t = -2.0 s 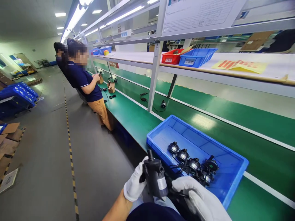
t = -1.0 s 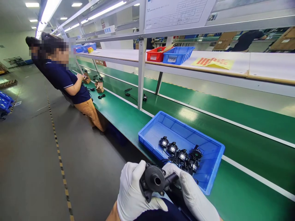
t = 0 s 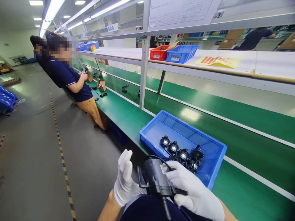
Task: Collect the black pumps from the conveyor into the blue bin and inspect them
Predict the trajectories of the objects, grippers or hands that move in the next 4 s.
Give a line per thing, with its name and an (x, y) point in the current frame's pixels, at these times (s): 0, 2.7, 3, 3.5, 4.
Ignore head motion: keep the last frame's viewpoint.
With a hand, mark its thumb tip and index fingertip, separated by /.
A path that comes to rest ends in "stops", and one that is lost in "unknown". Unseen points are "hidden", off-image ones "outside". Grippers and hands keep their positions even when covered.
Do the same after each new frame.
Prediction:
black pump with cable and adapter: (156, 177) outside (255, 62) (245, 69) (143, 106)
left hand: (154, 185)/(130, 163) (173, 97)/(171, 98) (183, 105)/(181, 103) (178, 102)/(176, 101) (163, 132)/(161, 132)
right hand: (178, 202)/(164, 193) (239, 117)/(238, 115) (207, 116)/(211, 119) (199, 122)/(199, 121) (167, 136)/(168, 135)

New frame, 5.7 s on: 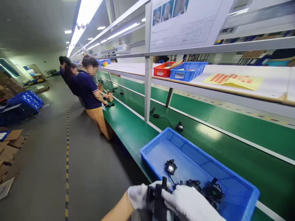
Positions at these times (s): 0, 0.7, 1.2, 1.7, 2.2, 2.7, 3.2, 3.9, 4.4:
black pump with cable and adapter: (160, 200) (125, 184) (122, 192) (132, 205) (135, 214) (135, 210) (134, 209) (134, 210) (139, 208)
left hand: (151, 186)/(171, 192) (111, 183)/(122, 188) (104, 187)/(120, 197) (106, 207)/(125, 193) outside/(114, 193) outside/(112, 185) outside/(112, 185) outside/(111, 185) outside/(115, 185)

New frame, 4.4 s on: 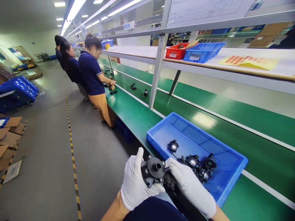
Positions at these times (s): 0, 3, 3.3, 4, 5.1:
black pump with cable and adapter: (154, 171) (275, 90) (261, 89) (184, 114) (184, 114)
black pump with cable and adapter: (173, 146) (173, 146) (174, 145) (175, 143) (152, 162)
left hand: (166, 192)/(140, 149) (211, 109)/(207, 108) (208, 115)/(204, 114) (170, 129)/(169, 130) (147, 158)/(156, 161)
right hand: (167, 163)/(167, 176) (234, 127)/(238, 132) unknown

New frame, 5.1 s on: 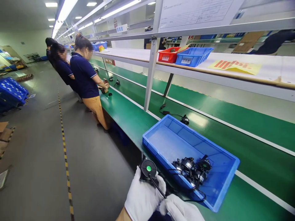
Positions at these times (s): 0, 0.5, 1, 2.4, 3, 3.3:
black pump with cable and adapter: (148, 169) (140, 174) (143, 183) (146, 183) (147, 181) (148, 181)
left hand: (142, 166)/(151, 169) (133, 164)/(151, 174) (139, 188)/(142, 164) (154, 213)/(131, 158) (155, 212)/(133, 157) (158, 212)/(134, 157)

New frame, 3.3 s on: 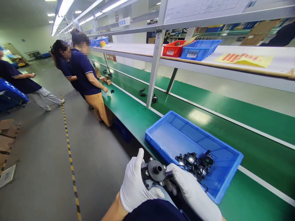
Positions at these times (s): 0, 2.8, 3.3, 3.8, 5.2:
black pump with cable and adapter: (154, 173) outside (275, 86) (184, 107) (184, 107)
black pump with cable and adapter: (191, 159) (191, 159) (191, 159) (189, 159) (150, 147)
left hand: (164, 200)/(140, 150) (206, 94)/(201, 94) (204, 108)/(200, 107) (184, 133)/(181, 136) (146, 141)/(155, 145)
right hand: (167, 167)/(169, 183) (254, 120)/(251, 121) (217, 124)/(220, 127) (190, 151)/(192, 151) unknown

